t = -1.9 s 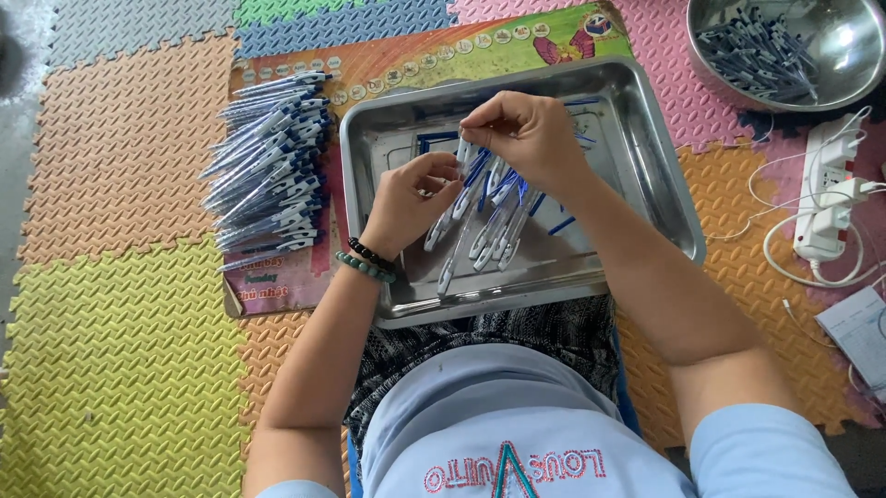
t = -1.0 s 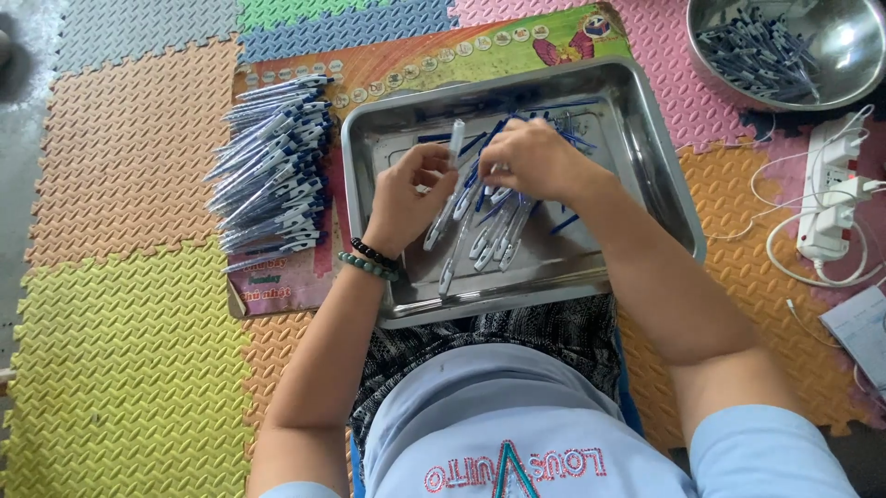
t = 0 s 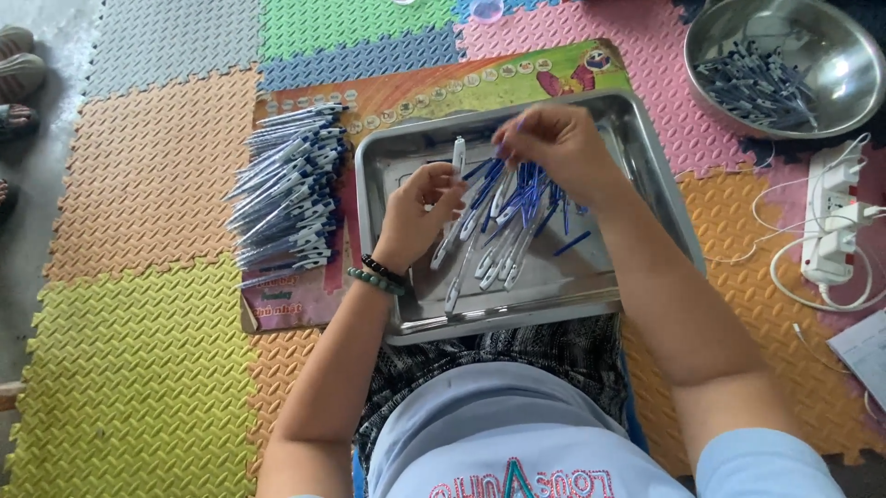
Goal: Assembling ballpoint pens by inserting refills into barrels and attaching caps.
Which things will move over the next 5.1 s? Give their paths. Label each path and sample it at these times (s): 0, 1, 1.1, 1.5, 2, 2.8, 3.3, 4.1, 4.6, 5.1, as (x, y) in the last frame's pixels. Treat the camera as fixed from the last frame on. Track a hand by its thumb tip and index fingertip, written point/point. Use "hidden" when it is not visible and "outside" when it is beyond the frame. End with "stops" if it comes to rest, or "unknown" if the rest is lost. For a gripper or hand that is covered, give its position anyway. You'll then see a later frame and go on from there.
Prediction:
clear pen barrel with white clip: (458, 169) (474, 194) (476, 194) (469, 184) (431, 177) (437, 183) (446, 179) (462, 182) stops
thin blue ink refill: (507, 149) (518, 124) (506, 137) hidden hidden hidden hidden hidden hidden hidden
dark blue pen plunger cap: hidden hidden hidden hidden hidden (475, 179) (469, 179) (489, 134) (491, 136) (486, 143)
left hand: (459, 191)/(456, 169) (469, 206)/(481, 181) (471, 208)/(483, 183) (464, 202)/(473, 169) (428, 177)/(418, 137) (437, 185)/(432, 152) (448, 188)/(440, 159) (457, 196)/(466, 165) stops
right hand: (503, 139)/(508, 138) (529, 100)/(525, 84) (510, 119)/(518, 89) (481, 147)/(475, 143) (495, 158)/(490, 158) (480, 182)/(480, 172) (458, 184)/(461, 178) (489, 126)/(491, 117) (481, 134)/(497, 118) (480, 137)/(489, 130)

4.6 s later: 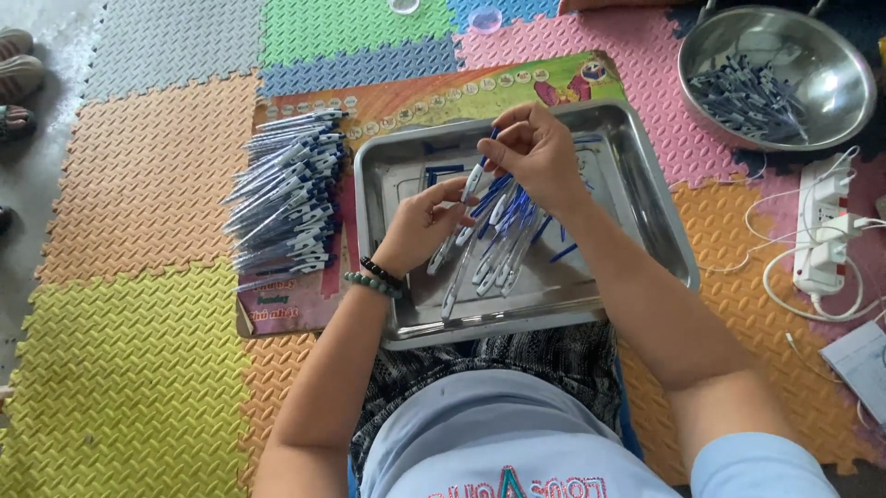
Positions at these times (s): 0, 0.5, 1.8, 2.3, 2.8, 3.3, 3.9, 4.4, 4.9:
left hand: (461, 211)/(471, 178) (460, 208)/(469, 176) (459, 205)/(470, 177) (459, 208)/(472, 179) (459, 207)/(472, 181) (462, 207)/(474, 179) (461, 205)/(472, 177) (261, 173)/(282, 144) (261, 183)/(274, 161)
right hand: (480, 143)/(496, 127) (479, 146)/(487, 139) (479, 159)/(478, 164) (482, 159)/(486, 170) (483, 160)/(487, 170) (484, 156)/(485, 164) (481, 152)/(481, 159) (495, 150)/(487, 149) (459, 204)/(451, 200)

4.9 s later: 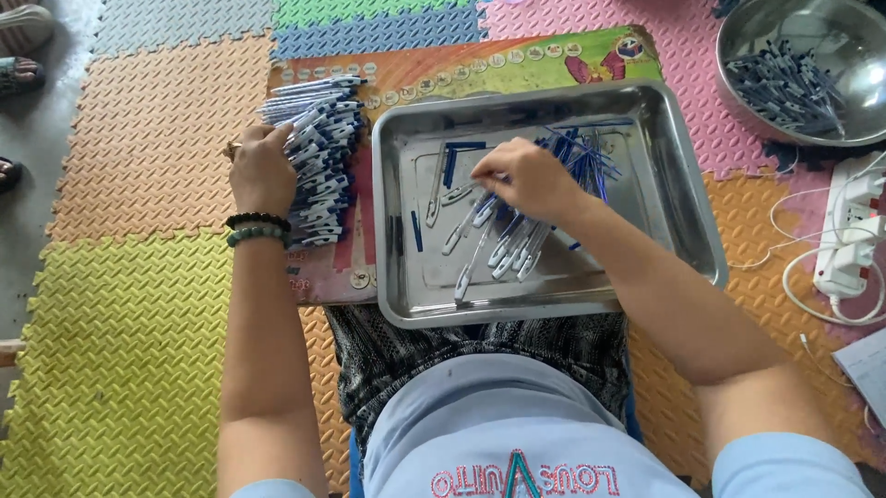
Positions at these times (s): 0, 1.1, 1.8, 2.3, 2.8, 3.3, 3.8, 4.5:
clear pen barrel with white clip: (438, 187) (433, 178) (415, 127) (496, 153) (493, 159) (490, 157) (481, 151) (494, 166)
left hand: (276, 149)/(290, 128) (419, 208)/(418, 203) (397, 126)/(390, 109) (478, 127)/(482, 111) (492, 154)/(502, 140) (488, 154)/(494, 139) (475, 145)/(482, 130) (494, 170)/(499, 151)
right hand: (480, 183)/(472, 178) (443, 164)/(444, 158) (467, 170)/(470, 167) (516, 102)/(515, 87) (502, 122)/(506, 111) (497, 136)/(499, 131) (545, 190)/(537, 178) (594, 67)/(592, 59)

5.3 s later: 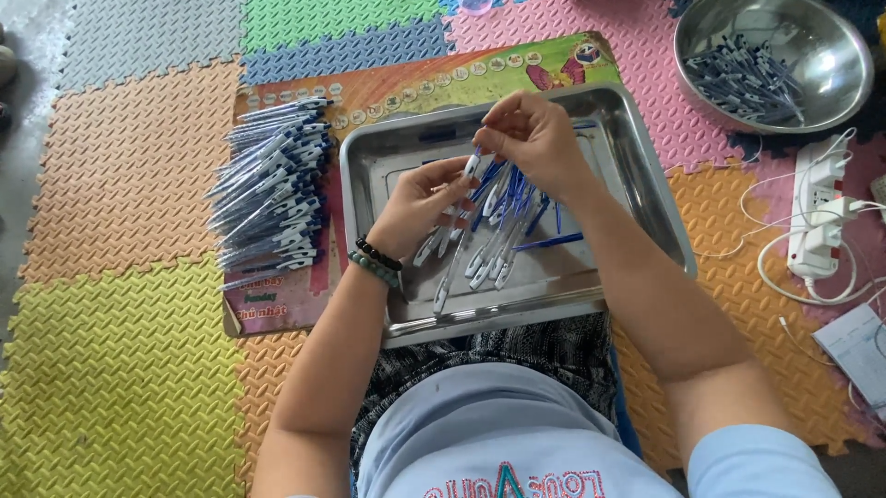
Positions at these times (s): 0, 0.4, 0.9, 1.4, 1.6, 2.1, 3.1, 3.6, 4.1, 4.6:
clear pen barrel with white clip: (464, 183) (439, 175) (427, 174) (443, 185) (449, 189) (457, 181) (464, 179) (466, 168) stops
dark blue pen plunger cap: hidden hidden (439, 170) (478, 132) (473, 128) (481, 139) (489, 128) (483, 123) (480, 127) hidden
left hand: (469, 183)/(475, 161) (437, 154)/(438, 133) (424, 147)/(422, 124) (444, 165)/(438, 127) (452, 172)/(446, 131) (461, 182)/(460, 144) (474, 193)/(476, 155) (471, 190)/(472, 156) (468, 187)/(469, 155) (463, 186)/(463, 151)
right hand: (475, 136)/(485, 126) (472, 137)/(466, 129) (444, 187)/(448, 188) (475, 138)/(470, 103) (484, 134)/(468, 114) (471, 134)/(478, 131) (472, 132)/(493, 109) (484, 122)/(482, 111) (486, 121)/(474, 118) (474, 134)/(478, 138)

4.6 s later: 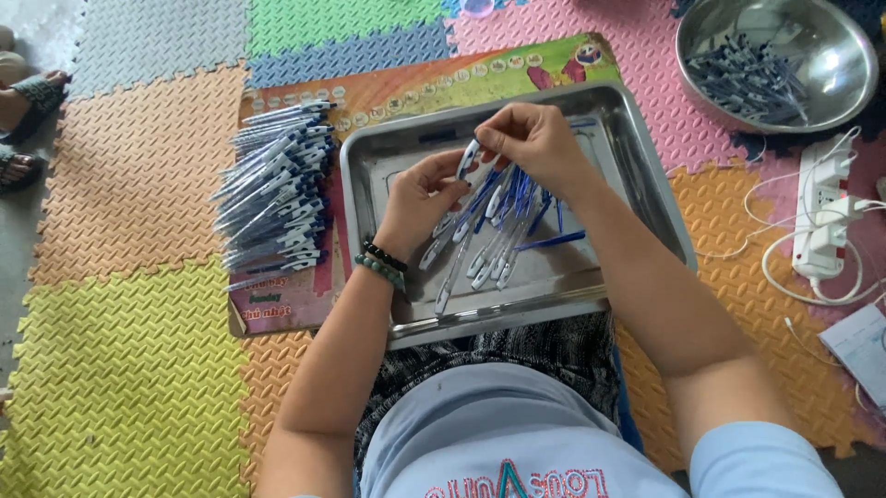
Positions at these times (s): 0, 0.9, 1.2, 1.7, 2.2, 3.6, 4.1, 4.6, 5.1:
clear pen barrel with white clip: (464, 169) (390, 145) (253, 230) (274, 263) hidden hidden hidden hidden hidden
clear pen barrel with white clip: hidden (441, 240) (441, 240) (441, 240) (441, 240) (450, 153) (456, 188) (452, 192) (433, 176)
left hand: (464, 186)/(465, 151) (397, 153)/(394, 119) (265, 239)/(273, 228) (289, 279)/(292, 263) (403, 244)/(405, 239) (422, 146)/(419, 138) (459, 166)/(467, 152) (456, 167)/(465, 152) (434, 152)/(441, 132)
right hand: (475, 134)/(479, 138) (479, 132)/(480, 130) (479, 135)/(479, 132) (464, 182)/(462, 179) (468, 197)/(470, 195) (477, 124)/(478, 114) (471, 131)/(472, 123) (465, 142)/(465, 135) (459, 207)/(462, 200)

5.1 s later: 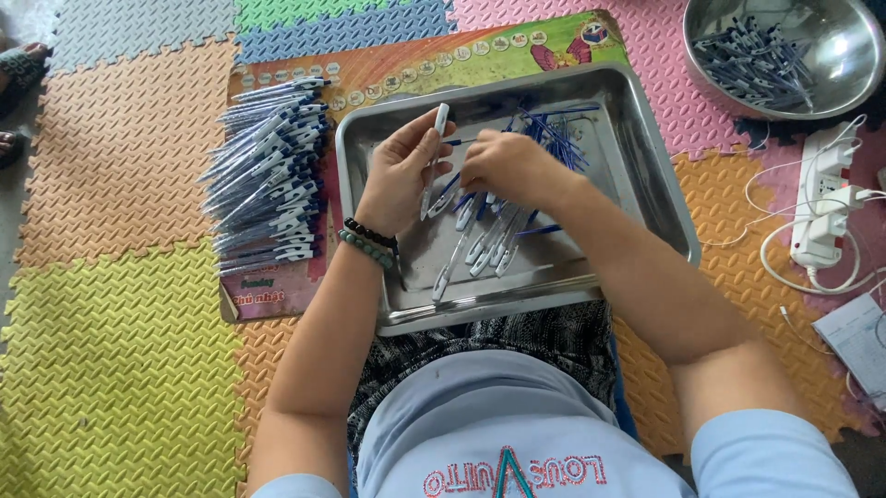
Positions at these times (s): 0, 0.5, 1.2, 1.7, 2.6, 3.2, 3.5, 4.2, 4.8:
clear pen barrel with white clip: (433, 158) (438, 157) (472, 177) (469, 166) (433, 151) (439, 159) (451, 167) (462, 169) (468, 165)
dark blue pen plunger cap: hidden hidden hidden hidden hidden (467, 131) (463, 142) (485, 101) (484, 108)
left hand: (435, 132)/(442, 111) (428, 130)/(432, 106) (475, 168)/(484, 150) (468, 162)/(478, 138) (423, 126)/(419, 89) (436, 135)/(434, 105) (452, 144)/(447, 111) (462, 154)/(465, 121) (470, 164)/(475, 138)
right hand: (460, 190)/(462, 184) (472, 159)/(474, 158) (520, 62)/(536, 34) (475, 120)/(475, 105) (461, 181)/(456, 189) (473, 134)/(466, 118) (464, 145)/(466, 128) (489, 97)/(485, 79) (474, 107)/(482, 87)

